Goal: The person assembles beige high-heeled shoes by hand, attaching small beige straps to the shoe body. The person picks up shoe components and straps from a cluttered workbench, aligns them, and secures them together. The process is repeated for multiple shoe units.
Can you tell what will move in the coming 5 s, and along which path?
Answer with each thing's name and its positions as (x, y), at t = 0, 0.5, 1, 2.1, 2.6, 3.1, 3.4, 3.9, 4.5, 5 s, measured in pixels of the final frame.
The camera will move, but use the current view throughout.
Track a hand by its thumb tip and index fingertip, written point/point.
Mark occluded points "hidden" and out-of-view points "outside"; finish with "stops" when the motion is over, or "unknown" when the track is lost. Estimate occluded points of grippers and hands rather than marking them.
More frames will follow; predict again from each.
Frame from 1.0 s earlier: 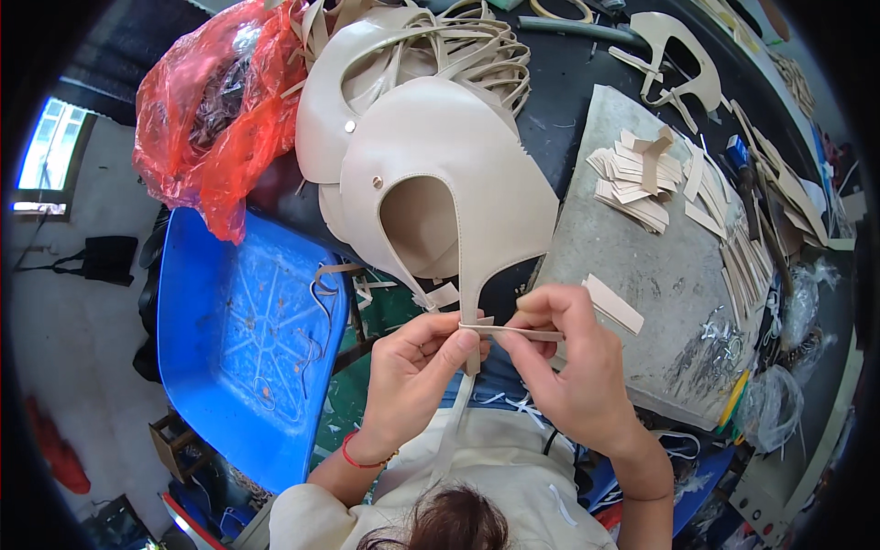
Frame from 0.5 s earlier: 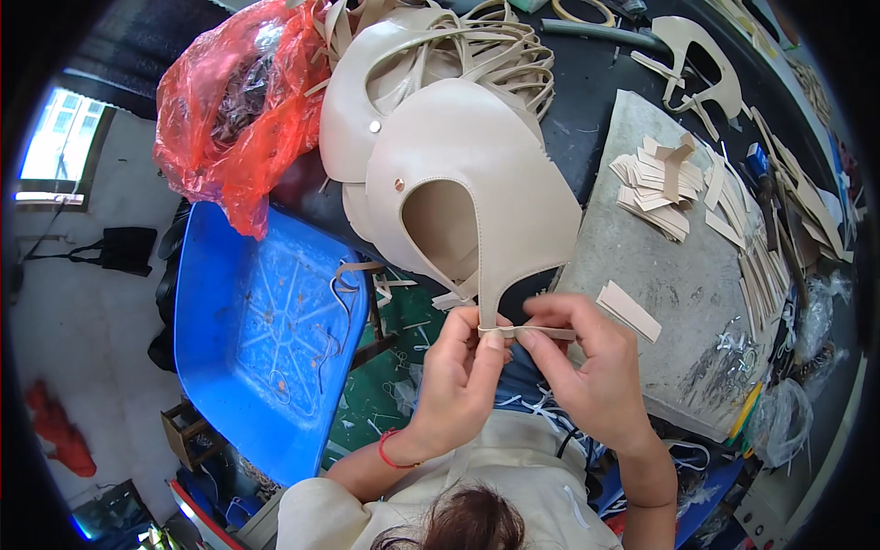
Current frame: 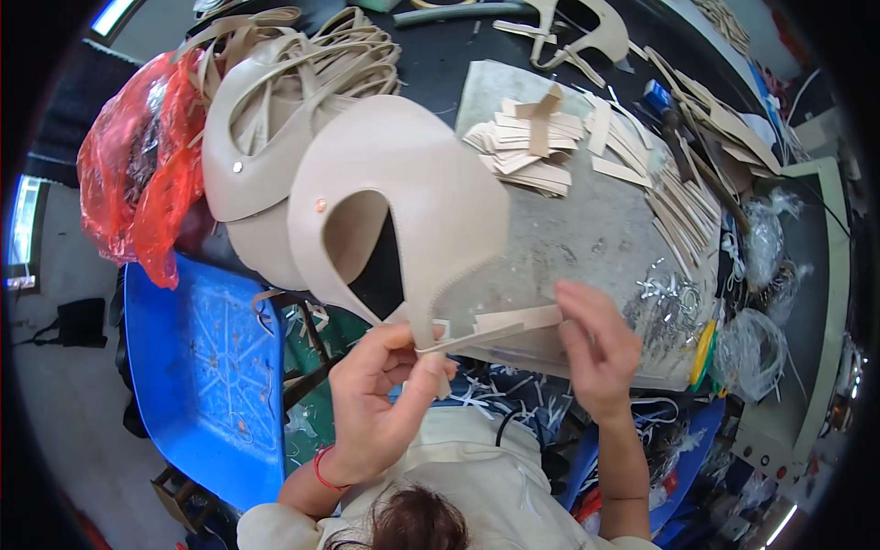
beige shoe upper with metal stud: (401, 186) (455, 198) (454, 199) (582, 10) (576, 6) stops
small beige strap: (474, 337) (514, 329) (521, 331) (575, 67) (582, 71) stops
small beige strap: hidden hidden hidden hidden (699, 168) (554, 306) (547, 331) (480, 267) (534, 312) (535, 311)
left hand: (431, 357)/(433, 330) (498, 339)/(490, 322) (498, 341)/(491, 324) (583, 36)/(578, 22) (555, 334)/(579, 308) (562, 320)/(567, 317) (549, 339)/(553, 330) (468, 261)/(482, 265) (524, 312)/(538, 309) (526, 311)/(539, 308)
right hand: (554, 325)/(553, 299) (556, 318)/(560, 306) (570, 320)/(586, 277) (700, 222)/(700, 214) (702, 208)/(706, 208) (587, 336)/(600, 320) (580, 350)/(586, 326) (605, 417)/(602, 405) (660, 332)/(667, 319) (666, 329)/(669, 310)

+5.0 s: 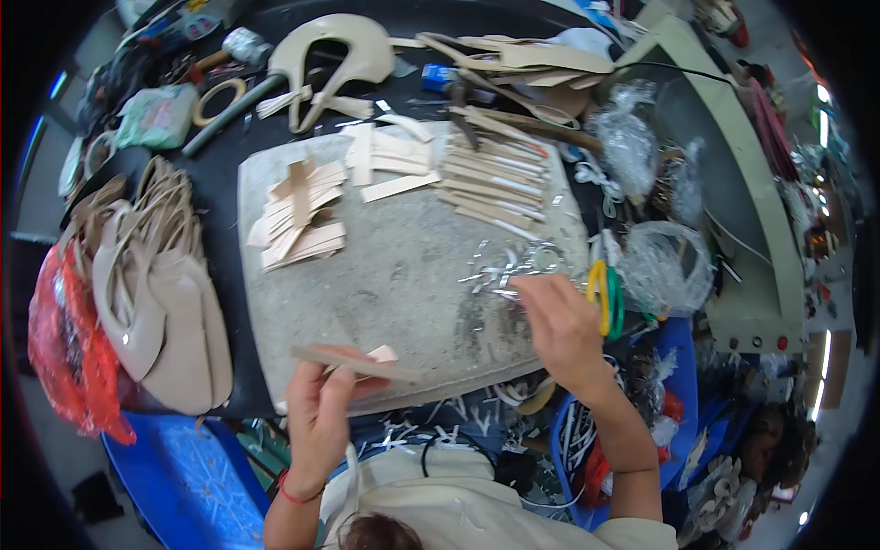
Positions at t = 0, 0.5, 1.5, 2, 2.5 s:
small beige strap: (356, 363) (362, 359) (336, 306) (300, 377) (303, 396)
beige shoe upper with metal stud: (132, 316) (132, 316) (98, 285) (254, 376) (283, 371)
small metal strap loop: (506, 291) (408, 373) hidden hidden (308, 397)
left hand: (344, 367)/(361, 357) (353, 363)/(369, 351) (127, 288)/(118, 272) (287, 411)/(272, 371) (298, 407)/(291, 369)
right hand: (527, 306)/(517, 288) (419, 379)/(406, 351) (366, 333)/(349, 317) (335, 379)/(319, 369) (327, 397)/(319, 388)

